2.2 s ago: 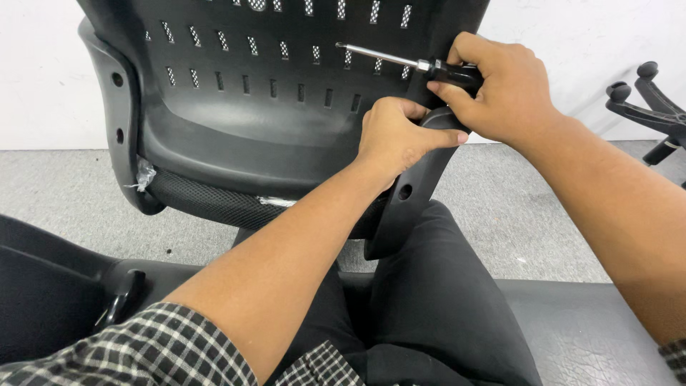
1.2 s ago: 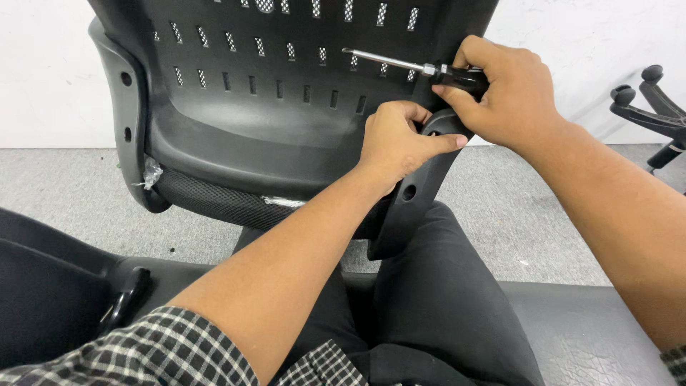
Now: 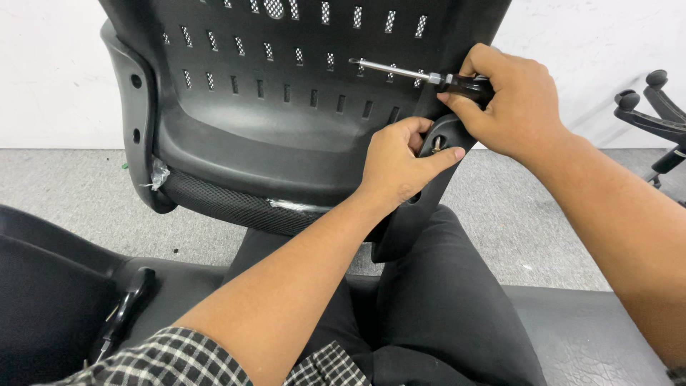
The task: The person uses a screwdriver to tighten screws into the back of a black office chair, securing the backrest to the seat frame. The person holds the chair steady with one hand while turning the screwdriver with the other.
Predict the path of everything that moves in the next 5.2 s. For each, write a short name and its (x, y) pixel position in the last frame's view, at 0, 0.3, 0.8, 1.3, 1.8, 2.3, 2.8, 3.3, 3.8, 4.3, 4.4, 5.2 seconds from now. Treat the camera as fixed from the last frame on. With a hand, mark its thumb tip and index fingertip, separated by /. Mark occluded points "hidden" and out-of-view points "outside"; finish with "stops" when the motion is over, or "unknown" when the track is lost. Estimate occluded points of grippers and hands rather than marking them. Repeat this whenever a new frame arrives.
left hand: (459, 155)/(440, 133) (452, 150)/(442, 133) (444, 154)/(444, 135) (449, 151)/(446, 135) (447, 149)/(438, 131) (448, 147)/(434, 130) (450, 148)/(440, 135) (450, 148)/(437, 138) (446, 157)/(442, 138) stops

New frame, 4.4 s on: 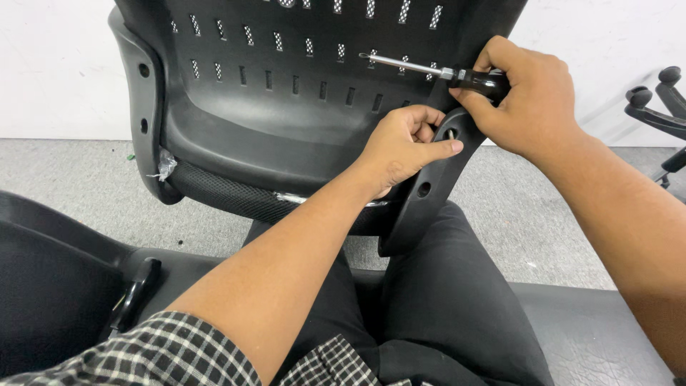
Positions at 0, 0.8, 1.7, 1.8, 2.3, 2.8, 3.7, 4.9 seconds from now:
black-handled screwdriver: (458, 76) (459, 78) (458, 79) (458, 81) (461, 83) (466, 84) (461, 98) (438, 169)
small brass screw: (451, 135) (452, 136) hidden hidden hidden (436, 141) (434, 131) (419, 138)
left hand: (459, 149)/(452, 134) (461, 149)/(453, 137) (463, 142)/(436, 142) (461, 144)/(437, 142) (449, 153)/(433, 154) (437, 151)/(426, 160) (436, 140)/(425, 157) (428, 144)/(437, 138)
right hand: (457, 89)/(487, 86) (458, 91)/(487, 84) (458, 92)/(488, 85) (459, 93)/(486, 84) (459, 97)/(487, 89) (462, 95)/(492, 85) (462, 123)/(480, 100) (430, 194)/(430, 183)

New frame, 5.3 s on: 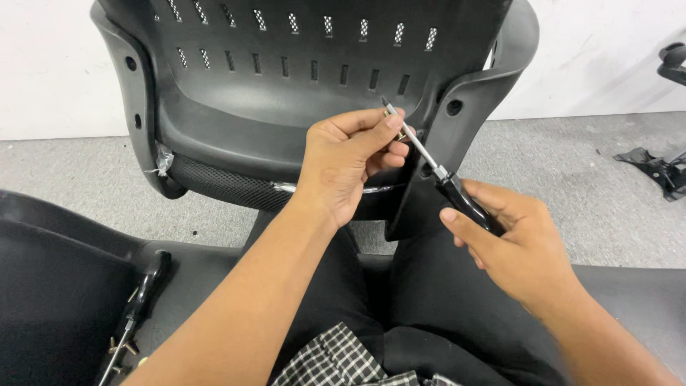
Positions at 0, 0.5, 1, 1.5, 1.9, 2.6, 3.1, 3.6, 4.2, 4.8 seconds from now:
black-handled screwdriver: (448, 183) (457, 192) (457, 197) (483, 171) (476, 163) (313, 203) (206, 264) (205, 273) (216, 247) (262, 168)
black office chair: (295, 90) (295, 90) (295, 90) (295, 90) (295, 90) (295, 90) (295, 90) (295, 90) (295, 90) (269, 79)
small brass screw: (398, 130) (398, 132) (377, 139) (406, 136) (438, 180) (214, 181) (110, 292) (86, 326) (102, 364) (102, 364)
left hand: (396, 117)/(404, 116) (397, 122)/(403, 124) (372, 128)/(382, 122) (405, 128)/(415, 120) (431, 173)/(434, 165) (233, 193)/(243, 195) (137, 289)/(143, 296) (96, 326)/(102, 335) (132, 306)/(119, 296) (164, 161)/(127, 120)
right hand: (445, 214)/(439, 191) (456, 223)/(450, 204) (463, 227)/(459, 217) (463, 196)/(460, 191) (451, 188)/(449, 180) (322, 229)/(326, 214) (229, 274)/(220, 258) (226, 279)/(220, 270) (237, 257)/(224, 241) (276, 189)/(271, 172)

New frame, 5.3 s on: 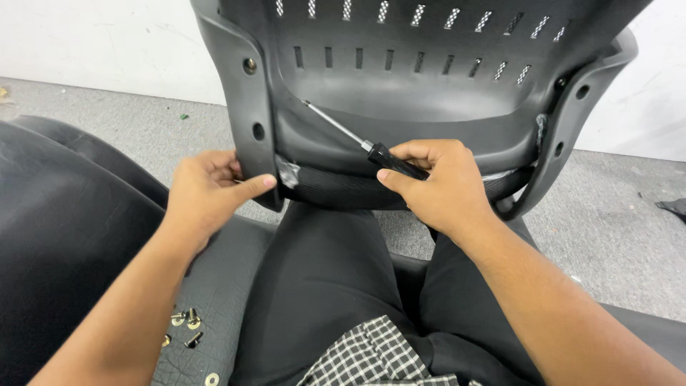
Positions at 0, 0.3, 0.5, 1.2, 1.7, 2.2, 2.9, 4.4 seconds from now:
black-handled screwdriver: (376, 152) (382, 155) (390, 159) (425, 178) (440, 186) (442, 199) (449, 187) (449, 177)
black office chair: (393, 84) (421, 87) (427, 90) (438, 96) (457, 93) (463, 101) stops
left hand: (268, 180)/(260, 163) (298, 199)/(288, 185) (291, 139)/(286, 126) (333, 128)/(330, 112) (358, 144)/(342, 111) (363, 164)/(360, 155) (378, 154)/(369, 139) (369, 153)/(363, 131)
right hand: (384, 177)/(385, 161) (390, 178)/(391, 163) (396, 182)/(396, 169) (435, 205)/(431, 183) (467, 220)/(455, 187) (484, 219)/(452, 208) (489, 201)/(460, 206) (517, 165)/(466, 184)

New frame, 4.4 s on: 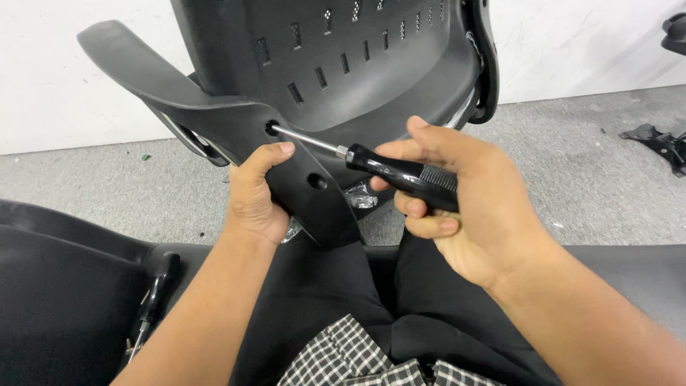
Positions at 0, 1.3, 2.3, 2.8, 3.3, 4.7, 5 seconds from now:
black-handled screwdriver: (357, 157) (344, 155) (349, 165) (345, 164) (346, 159) (336, 161) (334, 156)
left hand: (285, 151)/(277, 130) (285, 157)/(288, 143) (293, 151)/(281, 133) (308, 155)/(255, 133) (318, 155)/(251, 137) (310, 156)/(255, 139) (302, 159)/(252, 137)
right hand: (414, 128)/(378, 159) (403, 133)/(367, 159) (404, 140)/(355, 166) (378, 175)/(356, 189) (414, 132)/(367, 161) (362, 185)/(345, 155) (363, 162)/(357, 150)

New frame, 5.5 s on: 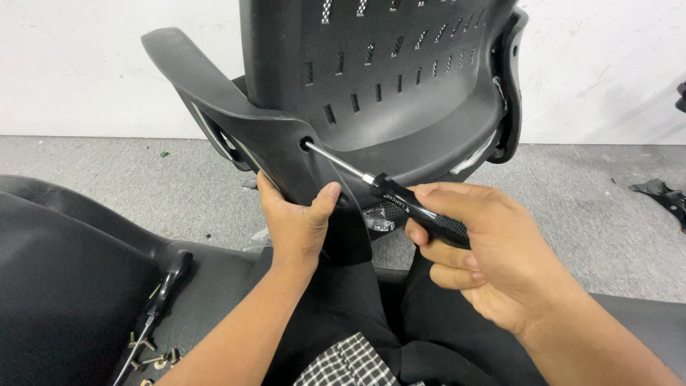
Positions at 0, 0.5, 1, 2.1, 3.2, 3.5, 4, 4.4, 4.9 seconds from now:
right hand: (432, 194)/(407, 205) (405, 208)/(399, 182) (418, 198)/(395, 199) (398, 211)/(386, 190) (398, 218)/(394, 177) (409, 192)/(391, 188) (410, 190)/(391, 204) (396, 204)/(394, 184) (435, 181)/(409, 209)

